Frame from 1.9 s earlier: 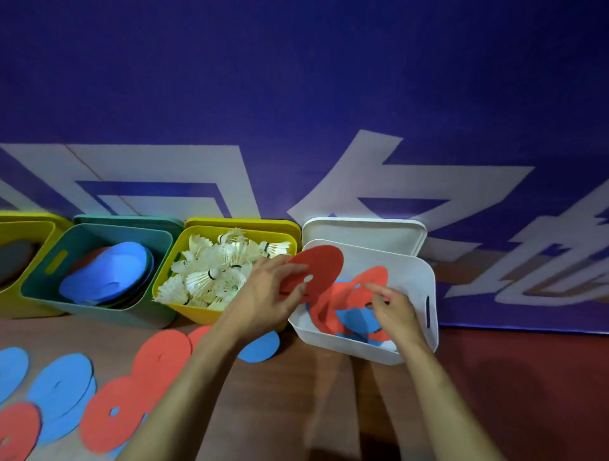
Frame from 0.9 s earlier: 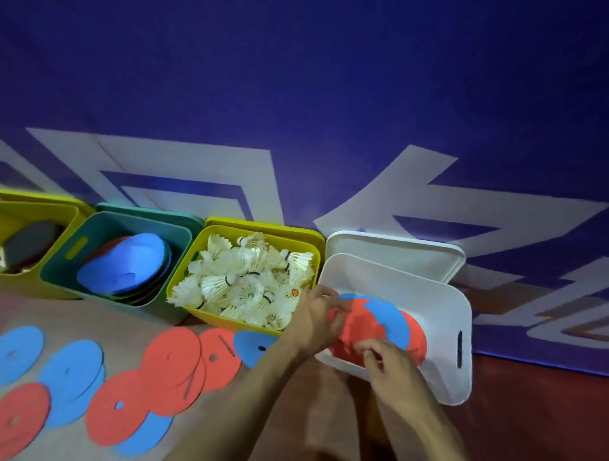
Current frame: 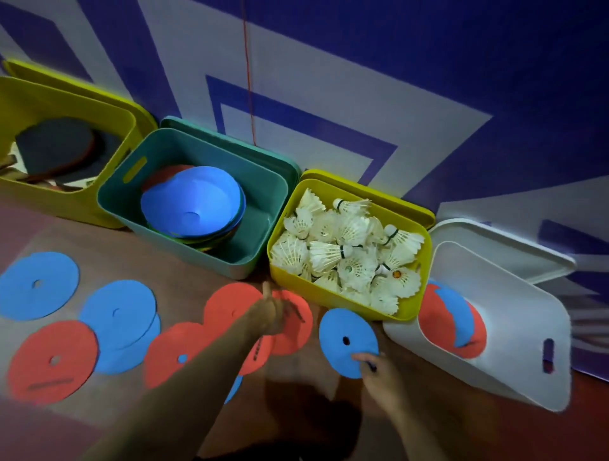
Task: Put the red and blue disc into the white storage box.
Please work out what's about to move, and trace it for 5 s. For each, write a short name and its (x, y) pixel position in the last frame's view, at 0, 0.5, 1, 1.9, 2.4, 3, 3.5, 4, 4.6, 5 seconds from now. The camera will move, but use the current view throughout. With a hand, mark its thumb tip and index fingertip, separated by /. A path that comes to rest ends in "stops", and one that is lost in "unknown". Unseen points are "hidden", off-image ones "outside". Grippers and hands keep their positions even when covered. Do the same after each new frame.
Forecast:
blue flat disc: (347, 341) (351, 366) (351, 374) (493, 327) (463, 322) stops
red flat disc: hidden hidden (284, 382) (458, 317) (495, 302) (460, 317) (433, 305) stops
red flat disc: (232, 310) (232, 310) (232, 310) (232, 310) (232, 310) (232, 310) (232, 310) (232, 310) (233, 343) (317, 358)
red flat disc: (253, 354) (253, 354) (253, 354) (253, 354) (253, 354) (253, 354) (253, 354) (253, 354) (253, 354) (242, 373)
right hand: (362, 368)/(348, 362) (359, 388)/(345, 383) (360, 400)/(347, 396) (534, 378)/(531, 368) (526, 362)/(511, 359) (513, 360)/(497, 346) (328, 393)/(316, 381) (254, 339)/(273, 297) (249, 331)/(260, 322) (336, 355)/(328, 343)

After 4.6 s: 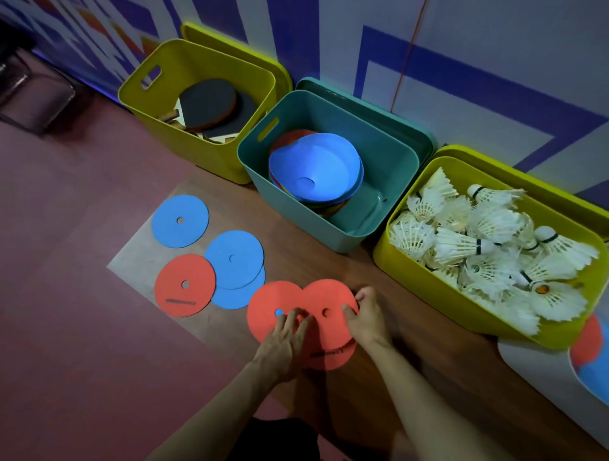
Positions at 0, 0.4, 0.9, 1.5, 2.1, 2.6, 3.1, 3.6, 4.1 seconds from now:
red flat disc: (326, 313) (412, 355) (420, 376) outside (596, 378) (599, 391) (602, 385) stops
red flat disc: (328, 350) (330, 344) (339, 347) outside outside (604, 353) (591, 338) (591, 338) hidden
blue flat disc: (312, 333) (312, 333) (312, 333) (312, 333) (312, 333) (312, 333) (312, 333) (312, 333) (297, 342)
left hand: (306, 378)/(306, 321) (346, 359)/(352, 299) (337, 348)/(354, 336) outside outside outside (433, 349)/(458, 328) (274, 354)/(278, 302) (279, 343)/(290, 280)
right hand: (344, 306)/(357, 300) (438, 359)/(429, 343) (452, 391)/(442, 373) outside outside outside (561, 405)/(544, 365) (313, 345)/(331, 310) (312, 334)/(325, 307)

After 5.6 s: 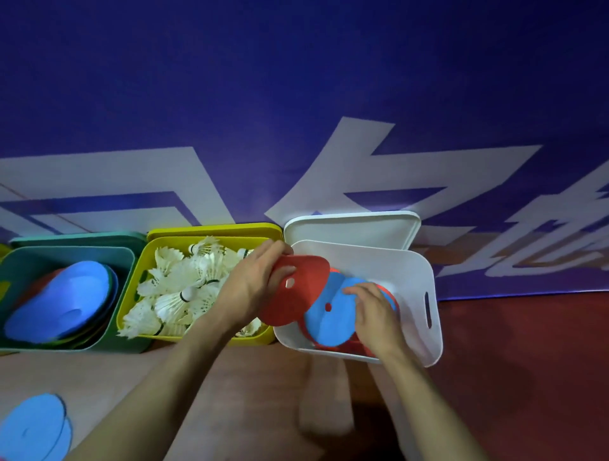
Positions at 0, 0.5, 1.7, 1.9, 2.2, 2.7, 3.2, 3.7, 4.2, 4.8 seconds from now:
red flat disc: (291, 286) (327, 290) (347, 299) stops
blue flat disc: (330, 308) (326, 329) stops
blue flat disc: (30, 430) (30, 430) (30, 430) (30, 430) (30, 430) (35, 426) (26, 427) (5, 416) (181, 355) (302, 304)
blue flat disc: (60, 442) (60, 442) (60, 442) (60, 442) (60, 442) outside outside (92, 399) (273, 339) (378, 305)
left hand: (294, 266)/(291, 260) (330, 266)/(327, 262) outside outside outside (23, 459)/outside outside outside (131, 343)/(152, 330) (284, 284)/(299, 275)
right hand: (365, 310)/(348, 293) (367, 316)/(358, 314) (107, 405)/(104, 405) (52, 442)/(52, 442) (32, 445)/(36, 442) (32, 456)/(47, 443) (28, 444)/(37, 434) (75, 445)/(75, 419) (277, 403)/(274, 368) (392, 331)/(387, 312)

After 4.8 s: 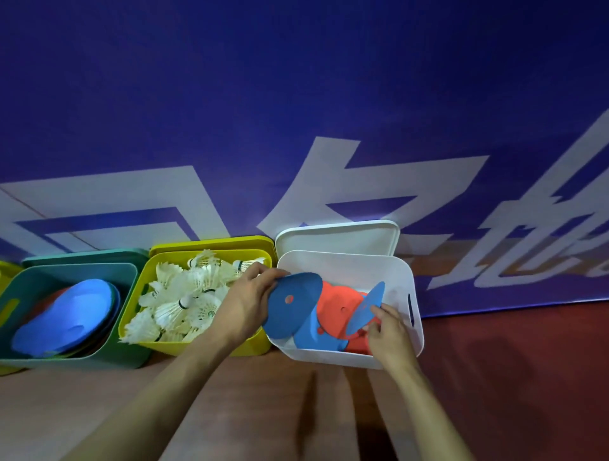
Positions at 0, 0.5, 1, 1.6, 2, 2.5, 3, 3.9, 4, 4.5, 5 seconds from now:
blue flat disc: (290, 302) (313, 304) (342, 327) (305, 328) stops
blue flat disc: (365, 308) (369, 316) (370, 314) (377, 313) stops
left hand: (272, 281)/(286, 273) (301, 279)/(312, 277) (335, 305)/(342, 302) (231, 343)/(245, 332) outside/(3, 456) outside outside outside outside outside outside
right hand: (377, 328)/(372, 311) (372, 326)/(374, 311) (387, 323)/(378, 297) (294, 329)/(290, 311) (80, 421)/(81, 401) (2, 457)/(7, 441) outside outside outside outside (11, 412)/(3, 396)

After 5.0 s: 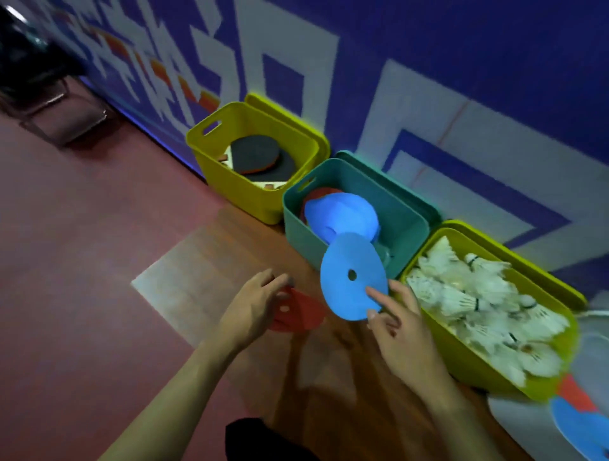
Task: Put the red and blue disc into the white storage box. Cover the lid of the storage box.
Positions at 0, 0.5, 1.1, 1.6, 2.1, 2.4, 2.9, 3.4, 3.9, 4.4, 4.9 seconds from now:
red flat disc: (290, 310) (553, 417) outside outside outside outside outside outside hidden hidden hidden
blue flat disc: (353, 276) outside outside outside outside outside outside hidden hidden hidden hidden
left hand: (285, 291)/(292, 288) (573, 394)/(593, 403) outside outside outside outside outside outside (577, 451)/outside (561, 439)/outside outside
right hand: (369, 312)/(364, 291) outside outside outside outside outside outside outside outside outside outside

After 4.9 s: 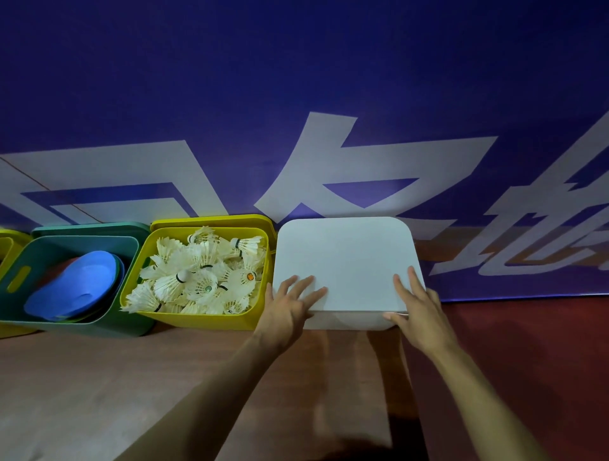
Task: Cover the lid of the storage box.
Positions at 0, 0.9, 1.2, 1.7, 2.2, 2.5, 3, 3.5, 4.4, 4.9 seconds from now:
white storage box lid: (346, 264) (352, 263) (349, 269) (345, 267) (345, 269) (344, 269) (344, 267) (343, 267) (317, 264) (317, 264)
yellow storage box lid: (213, 221) (213, 221) (213, 221) (213, 221) (213, 221) (213, 221) (213, 221) (213, 221) (198, 222) (191, 211)
left hand: (308, 310)/(323, 286) (308, 304)/(323, 292) (311, 309)/(318, 301) (300, 320)/(309, 283) (300, 318)/(310, 287) (312, 266)/(304, 239) (324, 290)/(325, 239) (323, 285)/(320, 235) (78, 323)/(83, 299) (98, 311)/(109, 284)
right hand: (386, 311)/(398, 273) (393, 316)/(403, 290) (388, 326)/(392, 300) (376, 318)/(385, 273) (373, 319)/(380, 271) (368, 263)/(376, 237) (346, 286)/(356, 234) (341, 282)/(354, 231) (233, 240)/(235, 239) (228, 205)/(226, 203)

